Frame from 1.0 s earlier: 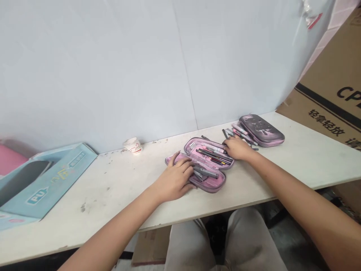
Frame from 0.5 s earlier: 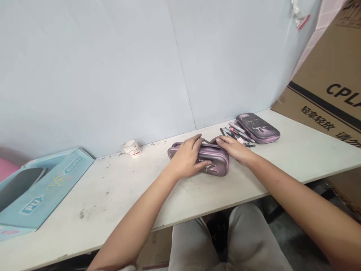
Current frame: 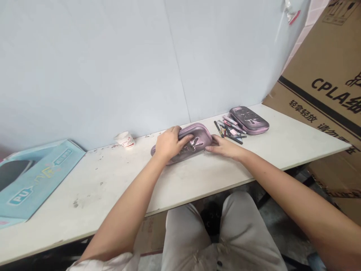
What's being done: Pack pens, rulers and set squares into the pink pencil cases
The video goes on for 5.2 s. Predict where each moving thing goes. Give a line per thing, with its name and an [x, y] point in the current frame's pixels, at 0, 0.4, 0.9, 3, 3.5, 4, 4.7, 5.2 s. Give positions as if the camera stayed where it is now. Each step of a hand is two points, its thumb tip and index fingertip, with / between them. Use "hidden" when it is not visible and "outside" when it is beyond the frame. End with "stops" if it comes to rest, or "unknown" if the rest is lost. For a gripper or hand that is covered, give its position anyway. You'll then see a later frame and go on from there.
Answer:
pink pencil case with embossed rabbit lid: [183, 145] [186, 151] [225, 147] [308, 131] [304, 131] [299, 131] [99, 184] [99, 183]
left hand: [191, 136]/[182, 134] [194, 138]/[182, 138] [248, 150]/[231, 136] unknown
right hand: [205, 148]/[202, 138] [210, 151]/[208, 157] [267, 135]/[269, 139] [316, 108]/[291, 100] unknown

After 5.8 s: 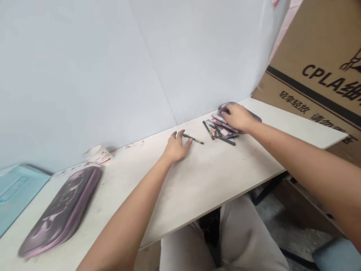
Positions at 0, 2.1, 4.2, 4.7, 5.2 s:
pink pencil case with dark embossed lid: [243, 114] [185, 134] hidden [239, 104] [164, 92]
slim black pen: [192, 139] [150, 158] stops
left hand: [191, 140]/[184, 131] [186, 115]/[189, 118] unknown
right hand: [222, 113]/[220, 115] [197, 161]/[201, 127] unknown

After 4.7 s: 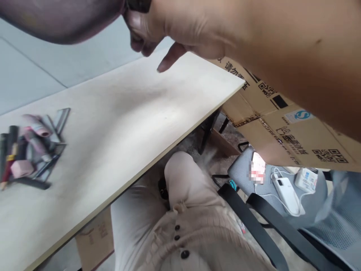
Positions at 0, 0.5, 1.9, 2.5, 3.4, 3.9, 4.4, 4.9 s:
pink pencil case with dark embossed lid: [65, 17] hidden [126, 85] [136, 93] [125, 98] stops
pale pink highlighter: [37, 126] [37, 126] [37, 126] [37, 126] [37, 126] [2, 146] outside outside

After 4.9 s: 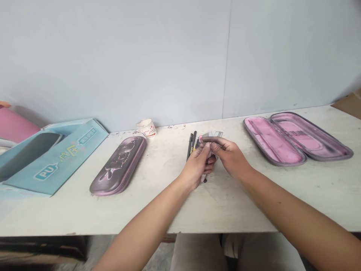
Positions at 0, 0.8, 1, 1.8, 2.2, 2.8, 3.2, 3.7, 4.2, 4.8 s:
pale pink highlighter: [204, 153] [182, 153] [182, 154] [196, 146] [202, 150] [206, 148] [196, 146] [209, 149] [206, 150] [202, 151]
small pink highlighter cap: [210, 149] [224, 146] [228, 149] hidden hidden [229, 145] [226, 141] [213, 143] [210, 144] hidden
black marker: [201, 172] [201, 172] [199, 171] [213, 141] [217, 142] [234, 139] [232, 141] [224, 144] hidden hidden
left hand: [210, 142]/[210, 157] [176, 135]/[180, 138] [176, 134]/[181, 138] [201, 149]/[203, 144] [205, 155]/[208, 146] [207, 152]/[211, 144] [201, 147]/[200, 137] [214, 153]/[214, 145] [210, 153]/[213, 146] [203, 140]/[204, 150]
right hand: [210, 145]/[203, 141] [214, 153]/[215, 149] [201, 178]/[201, 169] [222, 145]/[218, 142] [225, 140]/[224, 139] [229, 139]/[230, 140] [226, 142]/[223, 140] [215, 145]/[216, 140] [214, 149]/[212, 146] [218, 145]/[207, 145]

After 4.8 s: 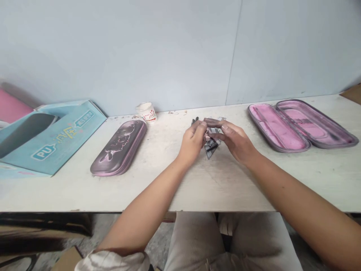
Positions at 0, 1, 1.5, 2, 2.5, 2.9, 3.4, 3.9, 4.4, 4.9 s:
pink pencil case with dark embossed lid: [301, 125] [301, 125] [301, 125] [301, 125] [301, 125] [297, 113] [301, 117] [297, 125] stops
pale pink highlighter: [205, 132] [189, 140] [187, 138] [191, 137] [246, 98] [336, 102] [330, 115] [325, 126] stops
small pink highlighter cap: hidden [183, 130] [181, 128] [184, 126] [242, 89] hidden hidden hidden hidden hidden
left hand: [206, 122]/[206, 133] [179, 118]/[190, 126] [177, 119]/[188, 127] [181, 118]/[191, 125] [238, 78]/[250, 89] [344, 114]/[320, 113] [314, 138]/[301, 130] [204, 127]/[207, 125] [192, 138]/[196, 135] [203, 128]/[202, 130]
right hand: [223, 127]/[209, 127] [208, 139]/[200, 142] [207, 139]/[199, 142] [206, 139]/[200, 141] [249, 122]/[245, 113] [342, 115]/[339, 116] [324, 121]/[320, 121] [240, 134]/[240, 133] [194, 148]/[197, 138] [208, 138]/[206, 134]

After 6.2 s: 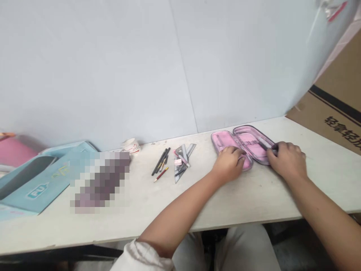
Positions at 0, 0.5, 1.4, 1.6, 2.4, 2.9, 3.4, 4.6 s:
black marker: [267, 148] [254, 154] stops
pink and clear pen: [183, 158] [183, 158] [171, 151] [187, 154] [180, 154] [180, 154] [202, 155] [187, 155]
left hand: [245, 159]/[247, 154] [167, 155]/[171, 152] [173, 152]/[178, 157] [186, 159]/[190, 168] [173, 153]/[173, 155] [174, 154]/[174, 155] [151, 147]/[149, 151] [182, 163]/[186, 158]
right hand: [270, 149]/[275, 149] [213, 151]/[217, 148] [181, 157]/[185, 157] [185, 149]/[187, 143] [188, 151]/[190, 151] [187, 153]/[192, 151] [200, 155]/[204, 154] [186, 155]/[186, 151]

